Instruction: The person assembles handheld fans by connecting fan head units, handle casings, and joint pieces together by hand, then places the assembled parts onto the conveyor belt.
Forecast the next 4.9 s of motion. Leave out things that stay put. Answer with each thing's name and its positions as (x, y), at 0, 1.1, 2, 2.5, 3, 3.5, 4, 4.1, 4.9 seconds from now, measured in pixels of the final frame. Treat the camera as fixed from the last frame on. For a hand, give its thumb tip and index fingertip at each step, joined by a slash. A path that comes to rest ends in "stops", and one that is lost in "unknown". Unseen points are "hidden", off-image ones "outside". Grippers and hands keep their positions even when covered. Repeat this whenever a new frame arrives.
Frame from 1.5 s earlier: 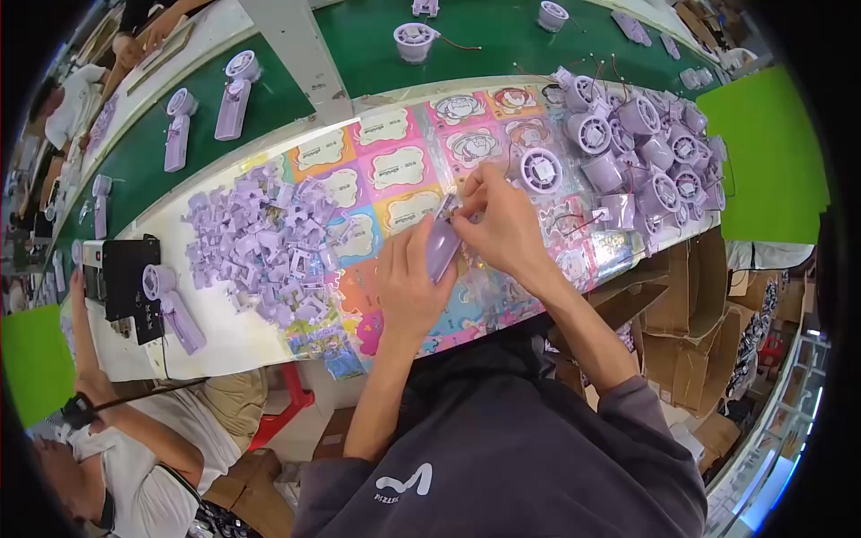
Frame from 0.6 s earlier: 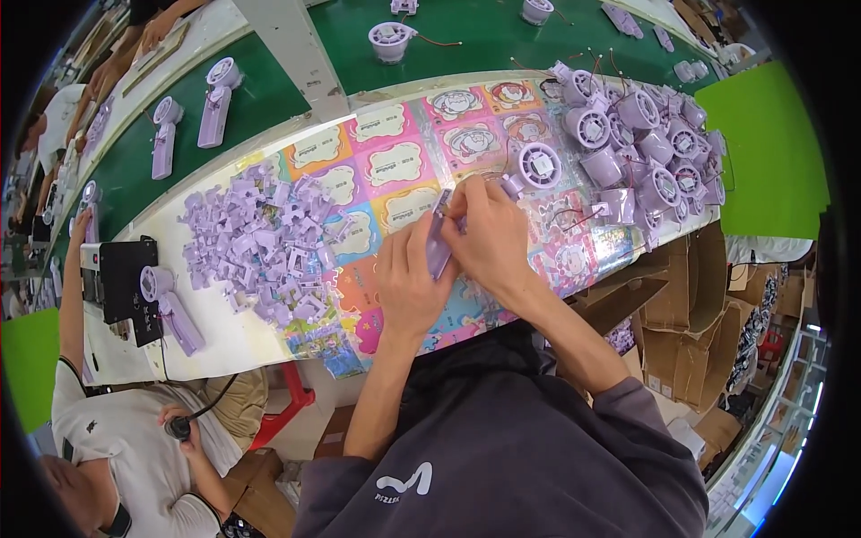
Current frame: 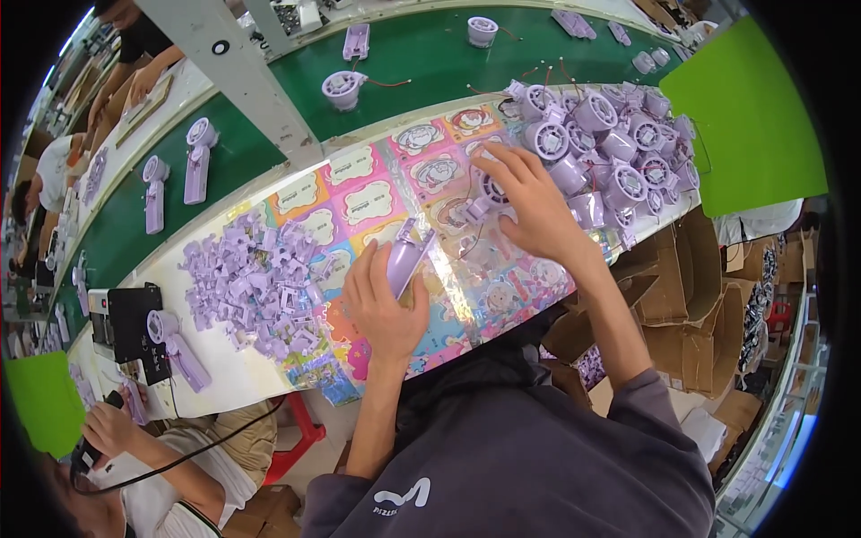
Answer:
purple fan handle casing: (406, 261) (417, 257) (417, 257) (430, 272) (435, 279) (434, 272) (432, 199) (408, 146) (343, 94)
round purple fan head: (495, 187) (519, 280) (539, 253) (508, 240) (516, 248) (515, 258) (471, 141) (422, 87) (337, 53)
purple fan handle casing: (357, 42) (357, 42) (357, 42) (357, 42) (357, 42) (357, 42) (357, 42) (357, 42) (287, 61)
left hand: (414, 276)/(387, 245) (468, 302)/(480, 279) (420, 281)/(390, 214) (436, 306)/(430, 247) (445, 315)/(442, 248) (457, 289)/(442, 252) (441, 187)/(437, 171) (414, 126)/(412, 129) (294, 84)/(271, 78)
right hand: (513, 207)/(479, 161) (506, 313)/(485, 254) (525, 286)/(514, 227) (498, 267)/(489, 208) (507, 274)/(492, 214) (510, 273)/(489, 226) (512, 208)/(529, 149) (487, 233)/(495, 188) (463, 265)/(463, 251)

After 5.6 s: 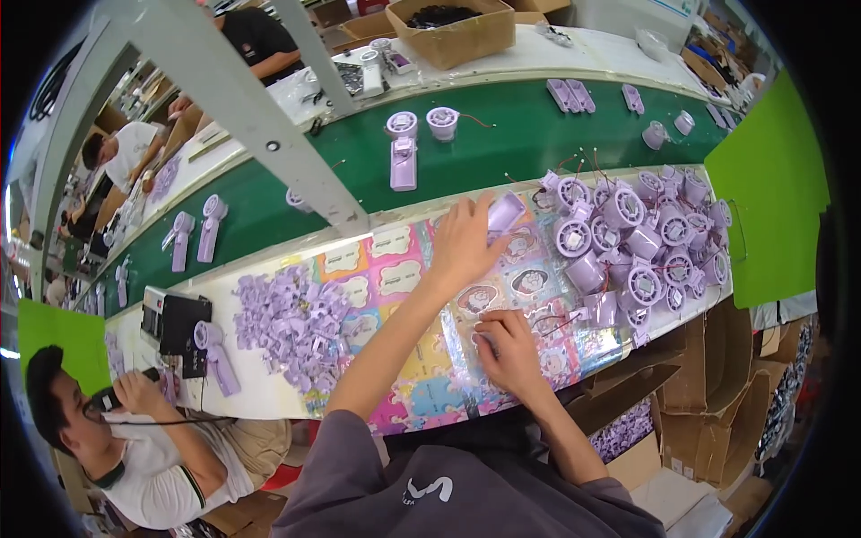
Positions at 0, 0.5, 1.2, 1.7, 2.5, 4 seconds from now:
purple fan handle casing: (503, 214) (502, 217) (502, 217) (502, 217) (502, 217) (500, 232)
round purple fan head: (296, 199) (307, 187) (333, 280) (438, 346) (478, 328) (469, 335)
small purple joint piece: hidden hidden (446, 311) (460, 327) (512, 310) (497, 317)
left hand: (495, 235)/(484, 193) (306, 189)/(289, 167) (345, 281)/(316, 262) (454, 354)/(425, 326) (482, 253)/(476, 247) (469, 250)/(502, 209)
right hand: (484, 340)/(483, 330) (399, 337)/(390, 312) (453, 311)/(458, 306) (458, 329)/(460, 309) (505, 308)/(507, 300) (463, 358)/(475, 321)

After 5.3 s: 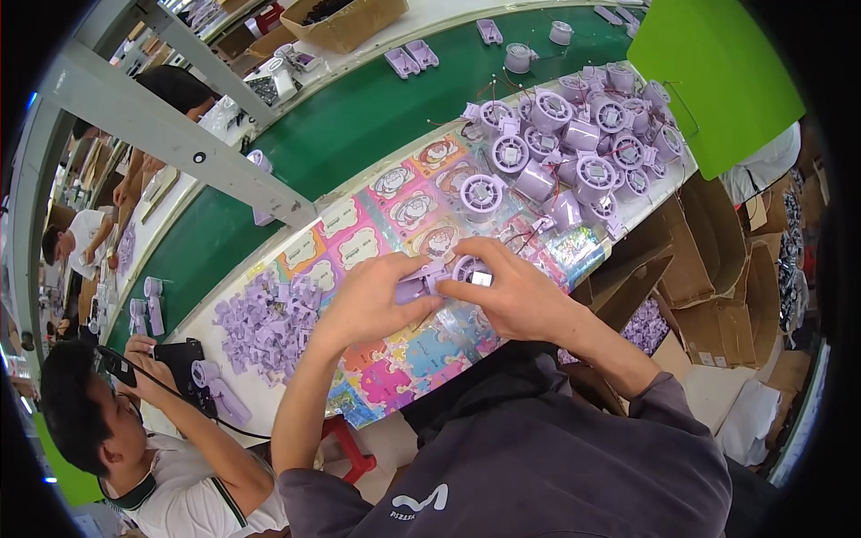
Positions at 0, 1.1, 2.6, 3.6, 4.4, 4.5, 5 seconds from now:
purple fan handle casing: (414, 284) (342, 151) (244, 217) stops
round purple fan head: (472, 274) (340, 110) (277, 140) stops
round purple fan head: (480, 196) (480, 196) (480, 196) (391, 340) stops
purple fan handle casing: (401, 62) (401, 62) (380, 144) (388, 246) stops
purple fan handle casing: (422, 54) (422, 54) (391, 122) (370, 220) stops
small purple joint piece: (439, 277) (338, 133) (295, 150) (295, 150) hidden hidden hidden
small purple joint piece: hidden hidden hidden hidden (370, 282) (396, 294) (412, 322)
left hand: (432, 310)/(425, 266) (341, 134)/(339, 146) (361, 138)/(360, 139) (404, 335)/(381, 321) (425, 342)/(384, 319) stops
right hand: (483, 298)/(443, 287) (481, 295)/(456, 279) (486, 298)/(480, 281) (375, 304)/(352, 292) (383, 298)/(364, 279) (413, 310)/(391, 287) (422, 328)/(394, 322)

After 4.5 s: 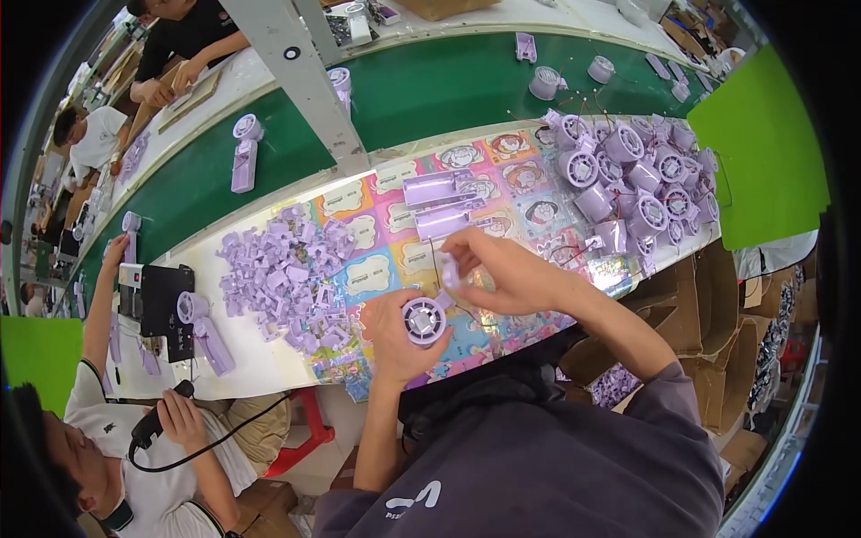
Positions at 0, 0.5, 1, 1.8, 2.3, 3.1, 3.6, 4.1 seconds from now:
round purple fan head: (422, 320) (420, 320) (442, 325) (486, 293) (531, 266) (511, 263) (511, 268) (521, 270)
purple fan handle casing: (444, 219) (444, 219) (444, 219) (444, 219) (453, 219) (455, 272) (457, 273) (464, 275)
small purple joint piece: (448, 270) (447, 303) (456, 308) (484, 268) (514, 263) (473, 268) (475, 271) (486, 271)
left hand: (449, 327)/(420, 294) (448, 330)/(420, 296) (455, 321)/(439, 305) (478, 276)/(481, 275) (447, 236)/(439, 210) (455, 291)/(455, 239) (481, 293)/(472, 258) (489, 289)/(480, 260)
right hand: (462, 291)/(446, 262) (457, 312)/(430, 298) (465, 316)/(458, 286) (511, 296)/(524, 267) (520, 283)/(541, 237) (509, 284)/(512, 236) (518, 286)/(503, 240) (528, 285)/(510, 242)

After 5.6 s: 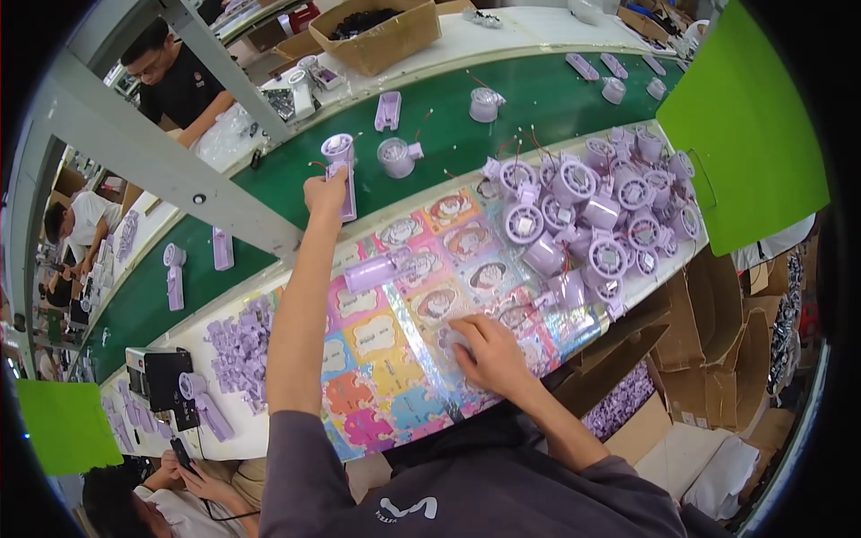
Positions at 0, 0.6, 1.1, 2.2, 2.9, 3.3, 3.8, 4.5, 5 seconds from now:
round purple fan head: (338, 148) (271, 202) stops
purple fan handle casing: (344, 198) (327, 187) stops
purple fan handle casing: (373, 272) (373, 272) (373, 272) (373, 272) (373, 272) (373, 272) (373, 272) (402, 266) (423, 333)
round purple fan head: (396, 157) (399, 143) (398, 311) (312, 419) (391, 416) (409, 406) (414, 426) (490, 331) (483, 335)
small purple joint piece: hidden hidden hidden (329, 319) (414, 396) (426, 375) (429, 403) (470, 325) (446, 333)
left hand: (349, 168)/(346, 182) (414, 165)/(401, 139) (433, 314)/(418, 282) (306, 380)/(330, 363) (388, 372)/(410, 378) (420, 381)/(418, 366) (424, 403)/(418, 396) (395, 285)/(391, 237) (428, 358)/(434, 312)
right hand: (462, 346)/(456, 323) (465, 341)/(464, 326) (474, 335)/(470, 322) (346, 328)/(333, 294) (428, 400)/(397, 384) (434, 381)/(423, 342) (434, 410)/(425, 391) (477, 334)/(497, 287) (473, 340)/(477, 292)

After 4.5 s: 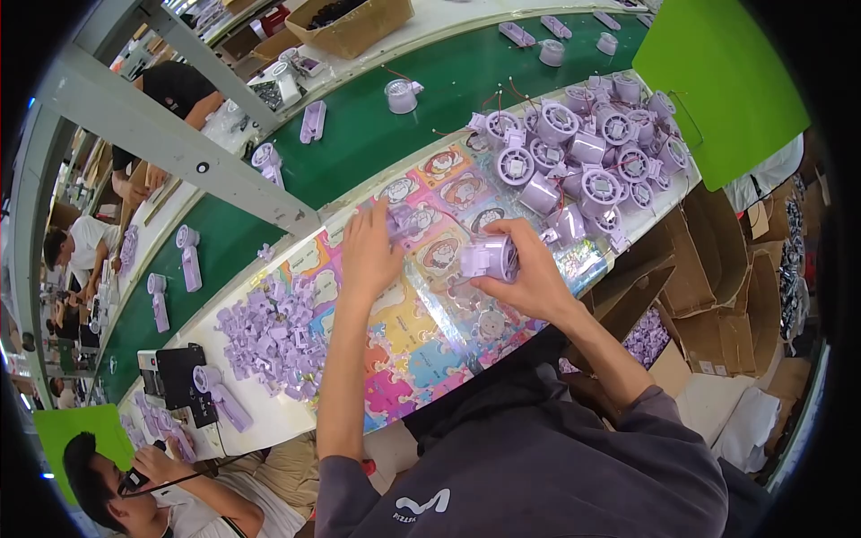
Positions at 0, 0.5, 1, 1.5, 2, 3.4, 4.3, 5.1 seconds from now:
purple fan handle casing: (398, 222) (427, 279) (420, 279) (355, 176) (324, 164) stops
round purple fan head: (492, 258) (485, 256) (479, 262) (344, 130) (311, 128) stops
purple fan handle casing: (312, 121) (312, 121) (312, 121) (312, 121) (289, 114) (345, 358) hidden (390, 272)
small purple joint piece: (472, 261) (448, 269) (447, 271) (348, 151) (318, 145) stops
small purple joint piece: (265, 252) (265, 252) (265, 252) (265, 252) (265, 252) (268, 249) (349, 268) hidden
left hand: (394, 245)/(383, 198) (436, 307)/(435, 260) (442, 291)/(437, 260) (355, 155)/(357, 163) (296, 151)/(268, 144) (410, 335)/(383, 314) (440, 321)/(445, 290) (401, 284)/(395, 235)
right hand: (481, 277)/(494, 227) (478, 281)/(473, 227) (487, 282)/(460, 232) (473, 287)/(469, 261) (477, 283)/(476, 272) (275, 275)/(273, 263) (359, 274)/(344, 260) (505, 186)/(518, 152)

